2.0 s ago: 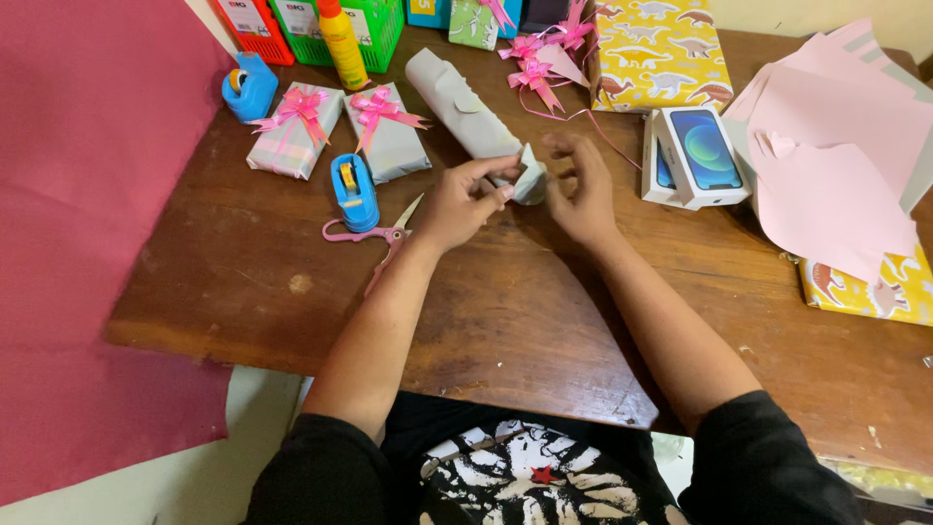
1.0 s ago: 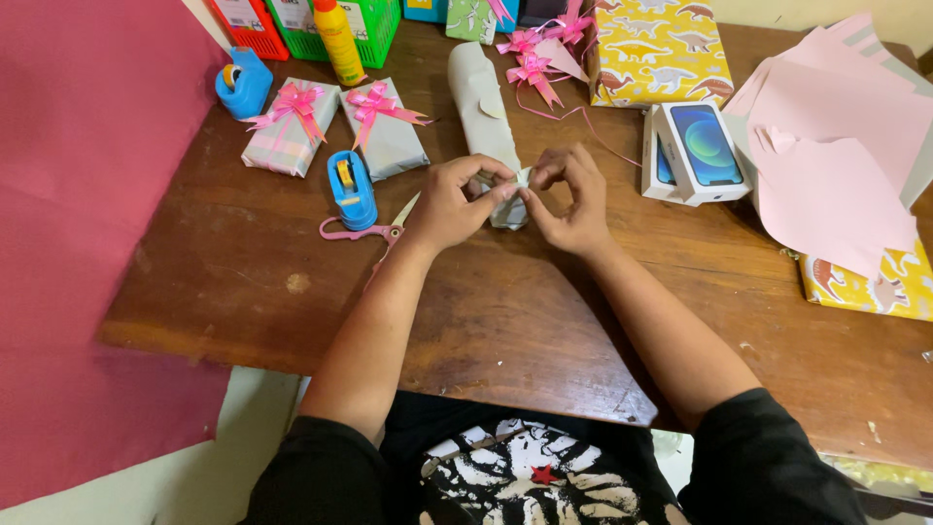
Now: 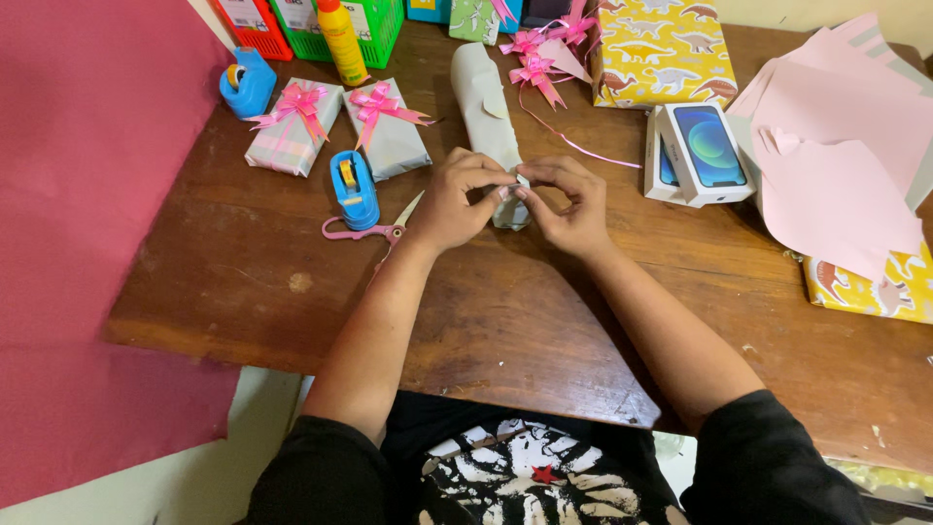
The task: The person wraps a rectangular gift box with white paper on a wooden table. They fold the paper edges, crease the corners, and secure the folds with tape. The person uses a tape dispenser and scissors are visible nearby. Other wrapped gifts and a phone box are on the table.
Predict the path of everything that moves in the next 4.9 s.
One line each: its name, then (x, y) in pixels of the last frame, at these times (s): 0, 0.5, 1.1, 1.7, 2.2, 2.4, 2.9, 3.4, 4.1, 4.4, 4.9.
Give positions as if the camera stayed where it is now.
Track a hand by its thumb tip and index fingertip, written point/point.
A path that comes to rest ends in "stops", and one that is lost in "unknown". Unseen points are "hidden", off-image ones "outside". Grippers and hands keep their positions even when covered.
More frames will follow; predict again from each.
left hand: (504, 192)/(516, 179) (515, 194)/(517, 173) (510, 184)/(499, 184) (496, 181)/(489, 184) (497, 179)/(475, 157) stops
right hand: (522, 191)/(523, 172) (522, 191)/(524, 182) (532, 184)/(521, 167) (507, 193)/(511, 183) (515, 186)/(521, 159) (512, 186)/(519, 158) (517, 181)/(516, 168) (512, 188)/(508, 181) stops

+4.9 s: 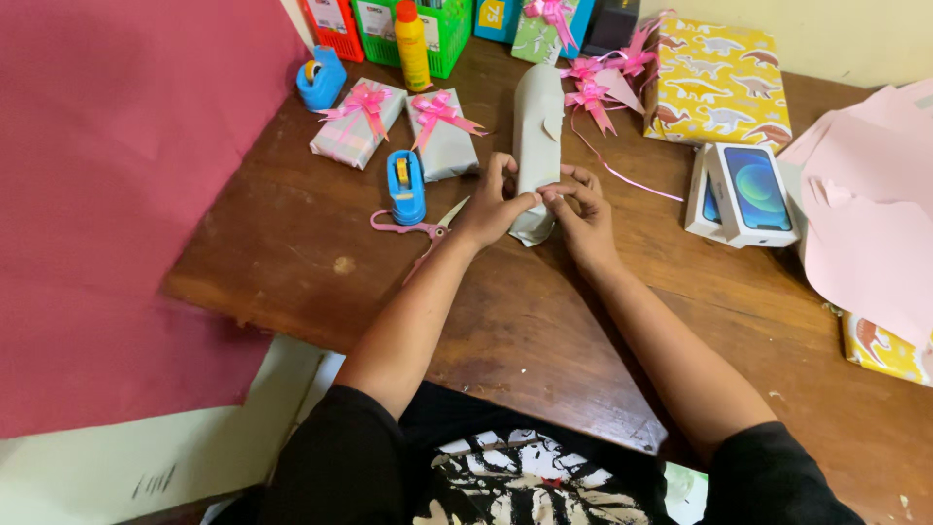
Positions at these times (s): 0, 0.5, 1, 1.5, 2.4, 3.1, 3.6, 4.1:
long box wrapped in white paper: (538, 152) (501, 150) (503, 148) (497, 167) (493, 164) (506, 155) stops
left hand: (538, 198)/(515, 172) (509, 214)/(476, 188) (505, 218)/(478, 189) (501, 211)/(474, 185) (468, 195)/(450, 181) (411, 174)/(409, 189) (413, 202)/(407, 215) (411, 210)/(408, 220)
right hand: (547, 199)/(544, 194) (517, 209)/(514, 197) (513, 212)/(509, 204) (508, 203)/(506, 192) (499, 188)/(496, 181) (416, 208)/(417, 155) (418, 197)/(403, 168) (408, 195)/(409, 173)

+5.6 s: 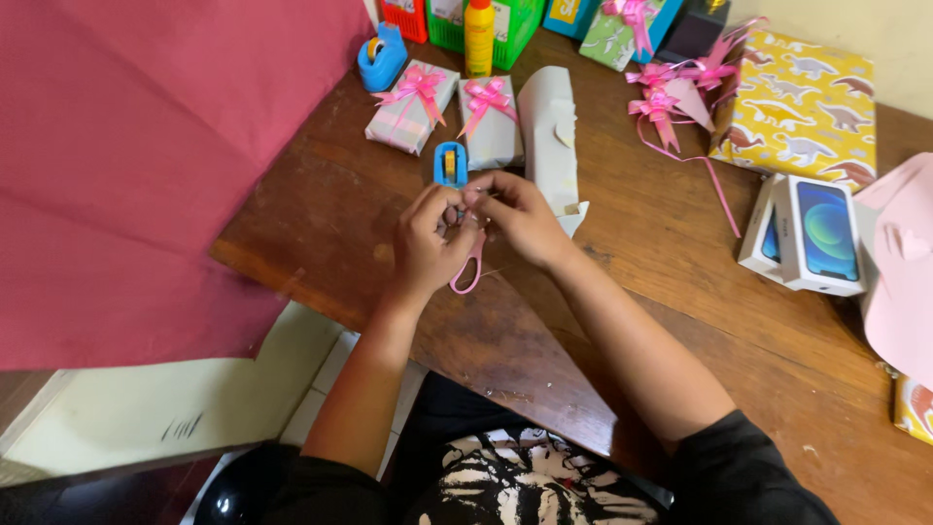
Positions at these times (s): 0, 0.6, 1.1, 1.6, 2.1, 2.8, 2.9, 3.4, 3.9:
small piece of clear tape: (465, 201) (578, 186) (631, 157) (612, 177) (611, 175) (590, 173) (594, 178) (592, 201) (593, 203)
left hand: (473, 212)/(462, 207) (583, 198)/(566, 197) (561, 198)/(551, 171) (613, 185)/(610, 172) (613, 186)/(604, 184) (593, 177)/(589, 175) (595, 184)/(589, 177) (591, 201)/(586, 193) (597, 201)/(590, 200)
right hand: (476, 198)/(470, 196) (584, 178)/(578, 177) (640, 159)/(636, 155) (625, 174)/(618, 171) (622, 172)/(614, 170) (629, 203)/(646, 183) (605, 222)/(620, 201) (597, 217)/(601, 211) (597, 211)/(595, 203)

